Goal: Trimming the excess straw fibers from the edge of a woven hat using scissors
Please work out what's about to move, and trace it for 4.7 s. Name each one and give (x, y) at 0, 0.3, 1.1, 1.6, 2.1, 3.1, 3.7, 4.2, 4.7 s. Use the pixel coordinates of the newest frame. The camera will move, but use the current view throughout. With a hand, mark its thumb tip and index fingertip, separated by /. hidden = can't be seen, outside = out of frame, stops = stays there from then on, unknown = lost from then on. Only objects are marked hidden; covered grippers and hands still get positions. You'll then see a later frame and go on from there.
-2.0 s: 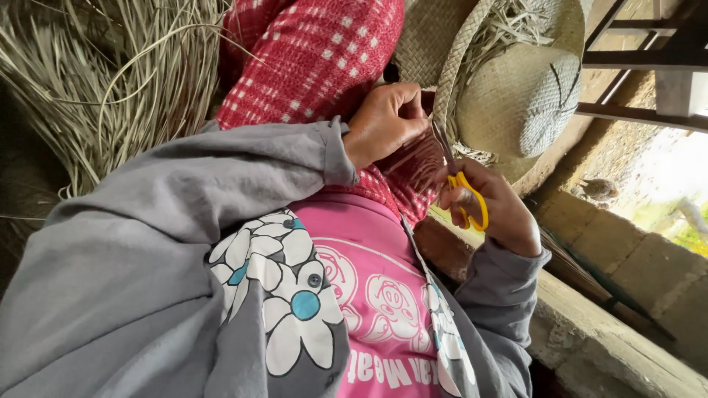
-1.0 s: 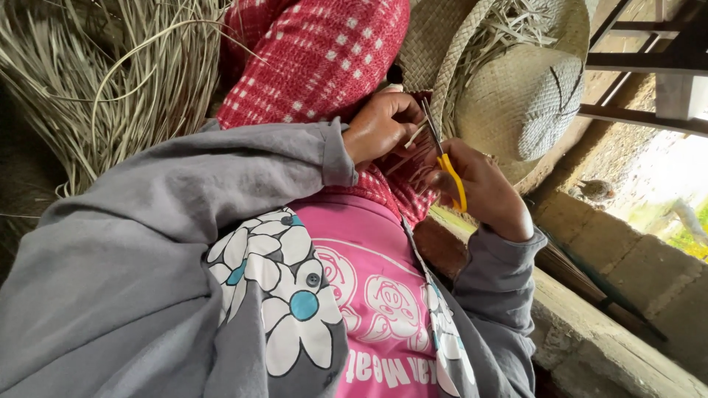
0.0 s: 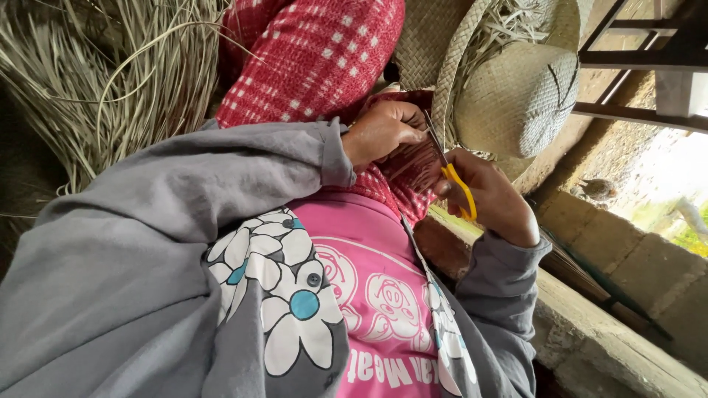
yellow-handled scissors: (448, 167) (450, 165) (440, 162) (447, 173) (440, 163) (451, 176) (473, 175) (452, 200) (446, 179)
left hand: (424, 135)/(427, 132) (424, 132)/(425, 130) (421, 135)/(424, 130) (417, 135)/(419, 133) (418, 129)/(418, 131) (426, 141)/(422, 138) (408, 127)/(413, 125) (424, 126)/(423, 129) (419, 126)/(417, 130)
right hand: (434, 188)/(434, 178) (432, 186)/(436, 176) (421, 185)/(428, 174) (436, 196)/(433, 183) (421, 185)/(425, 174) (439, 198)/(437, 186) (447, 196)/(458, 179) (434, 230)/(440, 203) (441, 205)/(428, 184)

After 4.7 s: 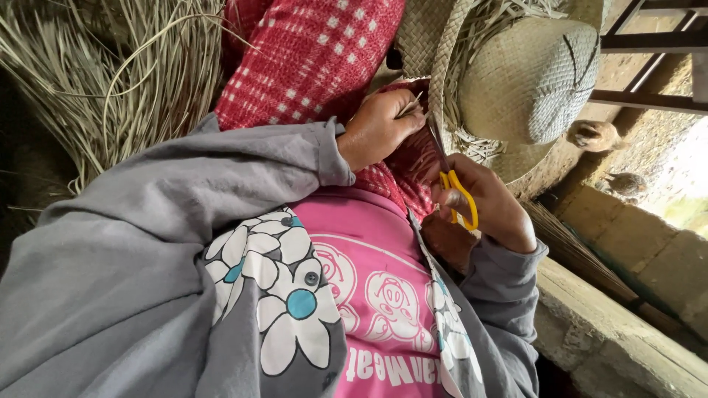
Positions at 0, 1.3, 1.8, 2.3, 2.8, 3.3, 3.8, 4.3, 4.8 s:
yellow-handled scissors: (447, 174) (483, 163) (498, 161) (450, 160) (451, 141) (462, 158) (455, 159) (448, 145) (456, 164)
woven straw hat: (522, 73) (546, 56) (539, 57) (525, 64) (518, 57) stops
left hand: (419, 118)/(418, 123) (504, 77)/(538, 14) (437, 85)/(420, 84) (426, 92)/(423, 96) (429, 100)/(431, 106) (414, 94)/(419, 89) (418, 95)/(420, 100) (421, 104)/(424, 106) (418, 112)/(419, 105)
right hand: (441, 200)/(429, 179) (455, 174)/(479, 157) (458, 175)/(479, 152) (448, 178)/(431, 160) (444, 157)/(434, 144) (454, 179)/(448, 163) (451, 182)/(443, 168) (438, 163)/(431, 155) (451, 188)/(447, 171)

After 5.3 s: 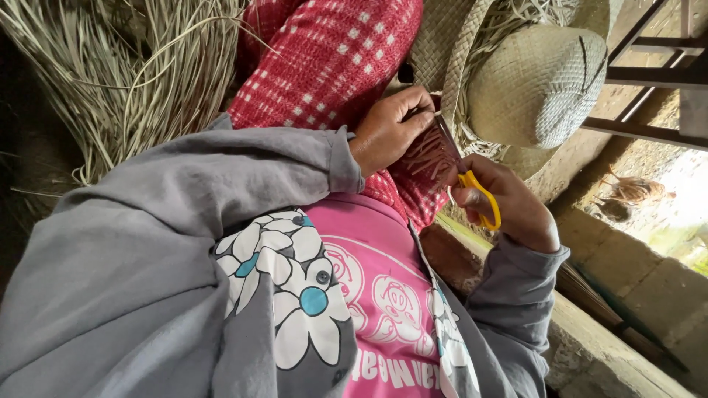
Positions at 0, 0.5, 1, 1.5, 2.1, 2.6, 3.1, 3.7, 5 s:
yellow-handled scissors: (464, 172) (451, 156) (531, 177) (491, 184) (462, 175) (456, 162) (482, 179) (458, 173) (438, 168)
left hand: (430, 116)/(433, 120) (430, 120)/(431, 126) (532, 74)/(521, 46) (421, 128)/(418, 107) (433, 127)/(434, 130) (433, 132)/(433, 133) (417, 123)/(421, 110) (427, 123)/(427, 125) (418, 135)/(420, 128)
right hand: (458, 196)/(451, 184) (441, 177)/(437, 163) (523, 199)/(508, 178) (478, 211)/(469, 185) (462, 202)/(446, 180) (456, 186)/(438, 167) (469, 202)/(469, 185) (448, 198)/(445, 184) (401, 204)/(441, 174)

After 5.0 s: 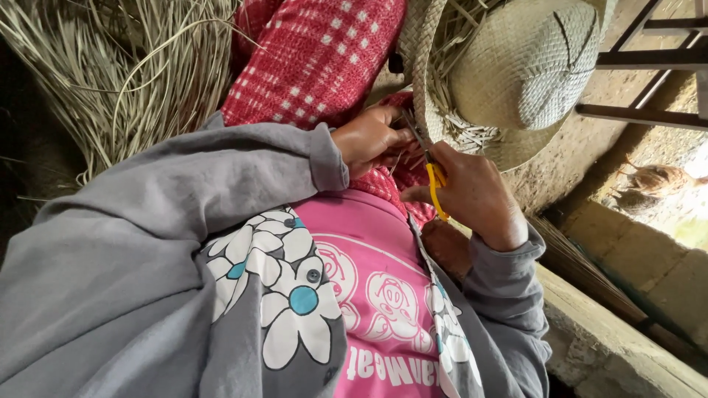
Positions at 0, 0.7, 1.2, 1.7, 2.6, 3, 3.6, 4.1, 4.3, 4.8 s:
yellow-handled scissors: (430, 164) (434, 165) (494, 176) (501, 165) (501, 144) (504, 139) (493, 131) (506, 137) (533, 138) (512, 164)
woven straw hat: (517, 60) (517, 59) (527, 55) (556, 56) (558, 64) (558, 60) (557, 69) (562, 60) (579, 75) (566, 112)
left hand: (410, 131)/(413, 124) (407, 128)/(405, 122) (502, 93)/(519, 42) (462, 99)/(456, 89) (464, 82)/(461, 82) (462, 80)/(460, 85) (459, 100)/(455, 101) (440, 92)/(437, 96) (511, 65)/(521, 58) (471, 113)/(475, 71)
right hand: (394, 202)/(434, 170) (402, 201)/(438, 173) (467, 187)/(484, 167) (468, 170)/(499, 162) (505, 158)/(478, 144) (517, 146)/(479, 147) (506, 151)/(471, 144) (498, 166)/(487, 149) (506, 176)/(511, 140) (507, 191)/(494, 169)

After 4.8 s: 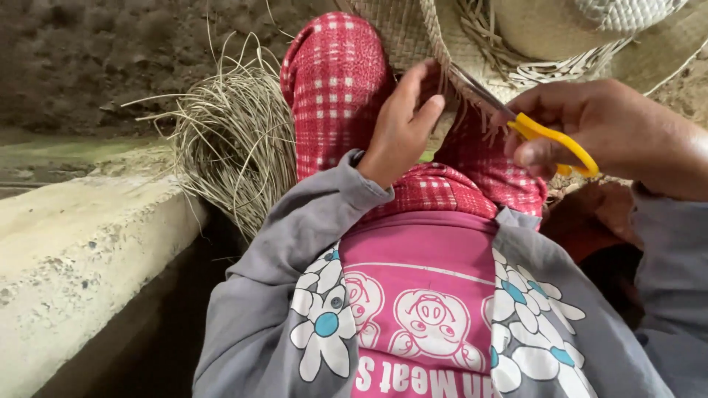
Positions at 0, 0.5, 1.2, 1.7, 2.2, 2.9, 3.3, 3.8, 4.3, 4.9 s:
yellow-handled scissors: (518, 122) (513, 126) (501, 119) (508, 118) (520, 142) (501, 131) (494, 134) (541, 148) (502, 111) (500, 148)
woven straw hat: (564, 15) (556, 24) (564, 0) (560, 16) (555, 16) (558, 15) (559, 15) (557, 22) (546, 28) (557, 22)
left hand: (439, 102)/(429, 61) (444, 99)/(447, 93) (447, 113)/(450, 105) (436, 114)/(434, 111) (449, 122)/(441, 111) (447, 127)/(439, 120) (454, 141)/(446, 135) (455, 70)/(460, 49) (445, 119)/(439, 114) (439, 112)/(439, 104)
right hand: (522, 156)/(506, 135) (514, 160)/(505, 152) (506, 146)/(487, 146) (501, 159)/(488, 141) (510, 179)/(510, 171) (495, 168)/(499, 151) (487, 169)/(488, 151) (521, 189)/(528, 152) (490, 144)/(507, 106) (496, 185)/(488, 165)

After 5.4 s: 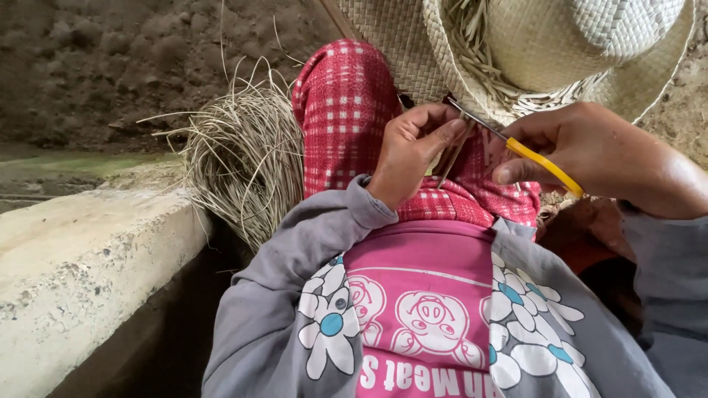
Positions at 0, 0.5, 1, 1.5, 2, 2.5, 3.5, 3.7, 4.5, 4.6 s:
yellow-handled scissors: (510, 143) (515, 143) (515, 148) (498, 143) (488, 147) (483, 151) (537, 143) (534, 152) (490, 166) (497, 170)
woven straw hat: (566, 34) (563, 29) (562, 34) (563, 36) (554, 39) (557, 42) (551, 29) (538, 23) (527, 39) (530, 34)
left hand: (459, 129)/(462, 123) (455, 129)/(449, 122) (466, 137)/(454, 136) (459, 139)/(449, 139) (445, 142)/(437, 143) (448, 143)/(436, 145) (473, 58)/(484, 43) (455, 66)/(481, 33) (421, 131)/(415, 115) (419, 144)/(416, 125)
right hand: (497, 174)/(525, 179) (502, 175)/(504, 176) (505, 179)/(513, 178) (488, 182)/(500, 171) (479, 176)/(480, 174) (474, 182)/(476, 178) (523, 207)/(515, 153) (557, 195)/(502, 169) (500, 205)/(482, 147) (508, 207)/(489, 157)

